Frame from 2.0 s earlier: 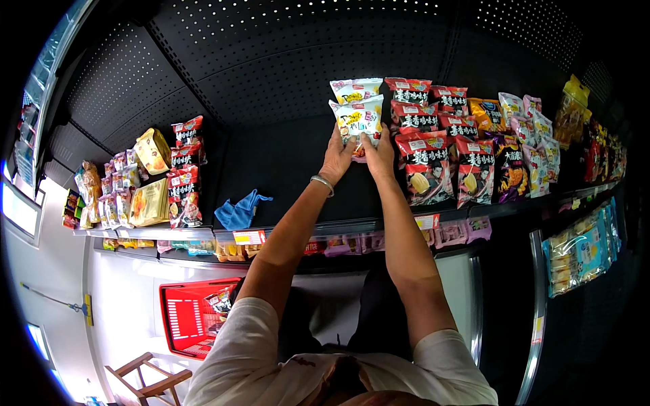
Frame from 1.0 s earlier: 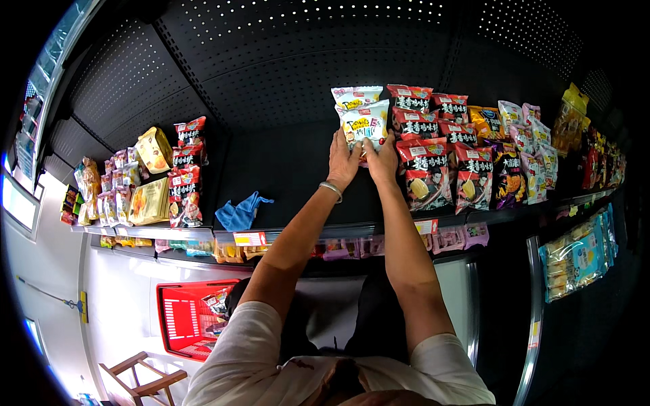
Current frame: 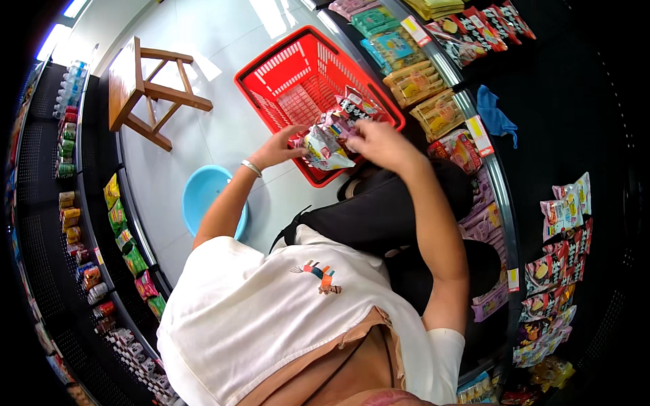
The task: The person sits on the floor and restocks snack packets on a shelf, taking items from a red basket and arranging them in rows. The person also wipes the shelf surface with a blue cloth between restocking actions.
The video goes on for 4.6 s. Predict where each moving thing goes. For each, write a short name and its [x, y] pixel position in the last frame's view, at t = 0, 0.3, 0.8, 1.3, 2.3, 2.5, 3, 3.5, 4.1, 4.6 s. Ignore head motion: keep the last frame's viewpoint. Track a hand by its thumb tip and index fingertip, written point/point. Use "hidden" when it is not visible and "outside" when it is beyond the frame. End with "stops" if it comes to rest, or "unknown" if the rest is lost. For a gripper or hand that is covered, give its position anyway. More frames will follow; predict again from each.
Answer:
white and pink snack packet: [325, 149] [322, 148] [370, 79] [550, 161] [542, 216] [545, 221] [545, 228] stops
pink Hello Kitty snack packet: hidden hidden hidden hidden hidden hidden [336, 137] [336, 119] [424, 59] [560, 106]
left hand: [309, 148]/[309, 125] [314, 158]/[316, 136] [354, 79]/[360, 75] [537, 179]/[552, 162] [536, 218]/[547, 196] [563, 212]/[578, 185] [311, 132]/[309, 106] [324, 125]/[328, 113] [393, 58]/[395, 50] [539, 106]/[543, 92]
right hand: [356, 143]/[362, 128] [335, 168]/[343, 144] [381, 108]/[397, 89] [548, 201]/[563, 202] [545, 240]/[561, 249] [548, 235]/[565, 236] [487, 148]/[492, 131] [363, 133]/[374, 109] [425, 83]/[438, 76] [550, 130]/[566, 134]

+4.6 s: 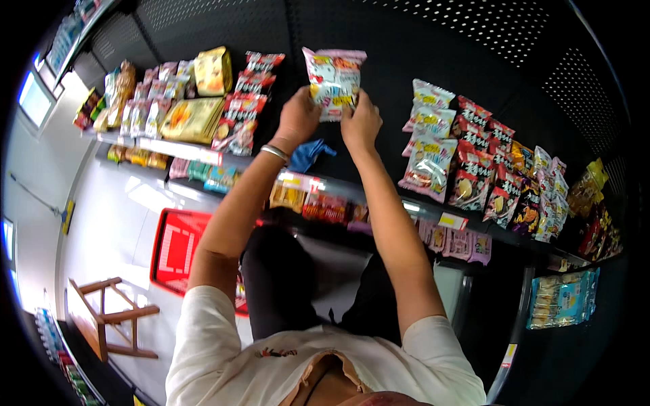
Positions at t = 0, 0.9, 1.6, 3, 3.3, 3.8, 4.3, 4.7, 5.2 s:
pink Hello Kitty snack packet: [334, 82] [380, 94] [384, 87] stops
red and black snack packet: [232, 247] [232, 247] hidden [236, 248] [213, 240] [217, 147] [367, 110] [378, 115] [381, 113]
left hand: [319, 107]/[313, 93] [366, 113]/[357, 93] [380, 96]/[383, 81] [239, 255]/[233, 254] [213, 247]/[216, 244] [220, 165]/[203, 146] [353, 132]/[343, 103] [360, 136]/[351, 113] [361, 129]/[348, 111]
right hand: [345, 108]/[358, 92] [376, 123]/[397, 111] [373, 81]/[344, 75] [238, 235]/[240, 237] [221, 228]/[226, 220] [241, 162]/[248, 135] [375, 126]/[394, 114] [379, 136]/[395, 123] [376, 130]/[402, 117]

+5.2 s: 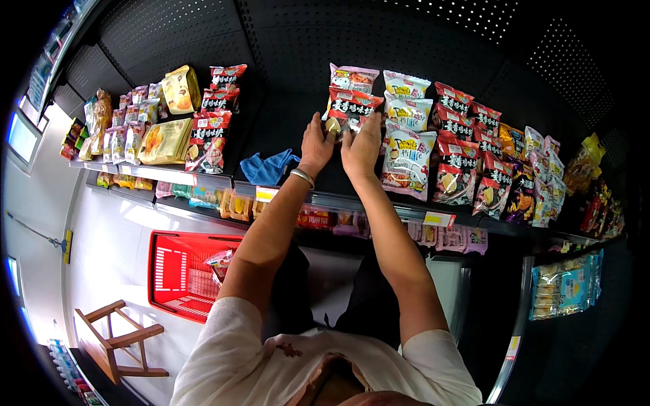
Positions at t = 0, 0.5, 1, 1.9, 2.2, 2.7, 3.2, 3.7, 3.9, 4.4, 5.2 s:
pink Hello Kitty snack packet: hidden [190, 288] [209, 269] [219, 252] [203, 253] [197, 204] [334, 135] [346, 147] [346, 147] [341, 150] [346, 153]
left hand: [333, 131]/[318, 113] [218, 194]/[238, 198] [219, 281]/[215, 275] [210, 253]/[207, 246] [178, 243]/[182, 241] [187, 208]/[194, 202] [317, 128]/[316, 132] [331, 143]/[326, 149] [334, 143]/[327, 150] [324, 138]/[317, 137] [210, 275]/[201, 268]
right hand: [347, 131]/[374, 113] [230, 250]/[229, 209] [215, 262]/[215, 253] [222, 261]/[228, 243] [203, 255]/[208, 231] [200, 209]/[214, 192] [343, 138]/[361, 126] [353, 155]/[374, 141] [355, 155]/[371, 143] [354, 155]/[378, 132] [293, 182]/[282, 163]

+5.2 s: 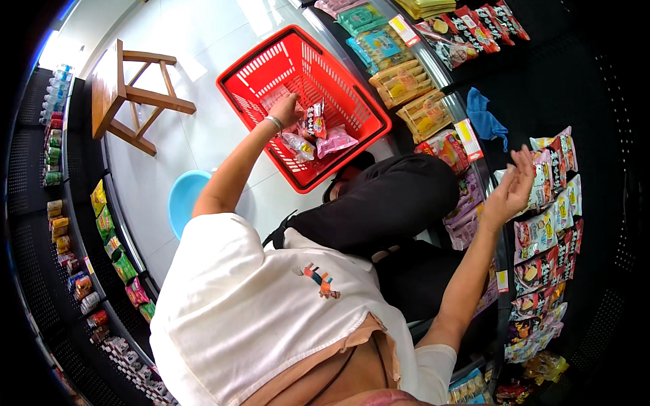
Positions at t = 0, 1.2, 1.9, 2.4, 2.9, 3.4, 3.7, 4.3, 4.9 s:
red and black snack packet: [314, 121] [317, 79] [492, 73] [520, 83] [520, 88] [525, 86] [522, 89] [540, 101] [540, 101]
blue cloth: [484, 118] [484, 118] [484, 118] [484, 118] [484, 118] [484, 118] [484, 118] [490, 128] [473, 67]
left hand: [304, 110]/[301, 97] [302, 76]/[304, 72] [484, 65]/[483, 68] [528, 76]/[520, 79] [528, 81]/[518, 76] [522, 80]/[519, 78] [519, 85]/[518, 75] [475, 117]/[492, 120] [476, 92]/[489, 81]
right hand: [510, 165]/[523, 149] [383, 82]/[389, 69] [497, 96]/[508, 99] [534, 101]/[538, 110] [539, 108]/[541, 116] [522, 109]/[543, 120] [516, 109]/[536, 120] [551, 110]/[570, 114] [492, 130]/[509, 117]

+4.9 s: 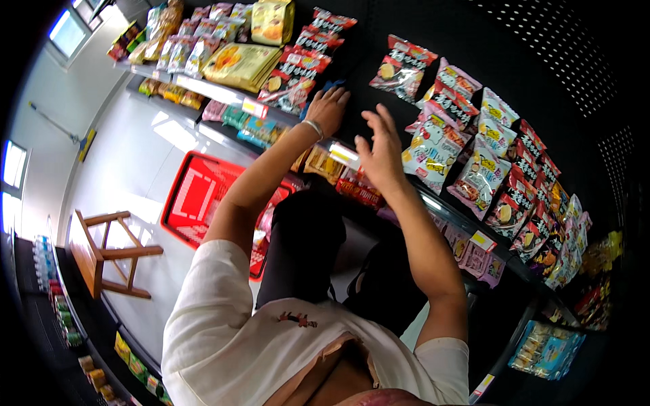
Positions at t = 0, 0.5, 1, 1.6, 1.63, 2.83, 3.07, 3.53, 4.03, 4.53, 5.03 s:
white and pink snack packet: [251, 236] [251, 236] [260, 235] [219, 197] [220, 194] [393, 96] [397, 98] [393, 94] [404, 92] stops
pink Hello Kitty snack packet: [272, 221] [272, 221] [272, 221] [272, 221] [272, 221] [272, 221] [272, 221] [272, 221] [272, 221] [260, 211] [224, 177]
left hand: [345, 111]/[350, 92] [244, 208]/[242, 196] [254, 235]/[253, 224] [211, 194]/[211, 180] [202, 185]/[205, 172] [379, 88]/[376, 89] [384, 91]/[378, 86] [295, 116]/[296, 107] [270, 237]/[266, 205] [270, 224]/[265, 203] [206, 172]/[222, 161]
right hand: [361, 137]/[368, 114] [318, 147]/[317, 127] [226, 181]/[229, 174] [231, 199]/[234, 180] [233, 195]/[235, 178] [386, 117]/[414, 107] [387, 119]/[418, 109] [374, 116]/[399, 89] [342, 133]/[350, 106] [333, 136]/[338, 113] [285, 168]/[287, 146]

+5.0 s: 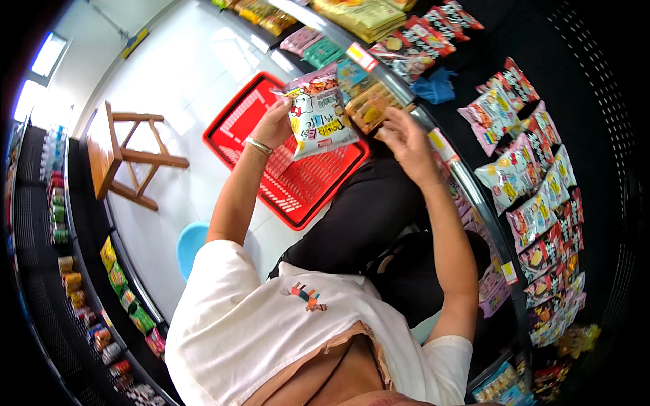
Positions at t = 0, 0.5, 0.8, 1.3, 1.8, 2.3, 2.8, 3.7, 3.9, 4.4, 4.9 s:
pink Hello Kitty snack packet: [317, 112] [436, 104] [454, 108] [486, 117] [486, 123] [480, 123] [480, 121] [483, 124] [481, 124] [489, 125] [478, 131]
left hand: [287, 99]/[306, 94] [427, 86]/[421, 79] [445, 85]/[442, 79] [471, 101]/[467, 97] [464, 132]/[463, 96] [479, 100]/[476, 100] [478, 109]/[474, 89] [481, 118]/[478, 92] [475, 118]/[471, 87] [460, 130]/[472, 91] [324, 175]/[312, 151]
right hand: [383, 129]/[389, 108] [426, 119]/[433, 111] [442, 121]/[447, 114] [484, 131]/[509, 131] [463, 152]/[490, 134] [477, 118]/[497, 127] [481, 119]/[500, 123] [480, 124]/[507, 134] [480, 124]/[509, 134] [472, 129]/[505, 120] [478, 139]/[500, 120]

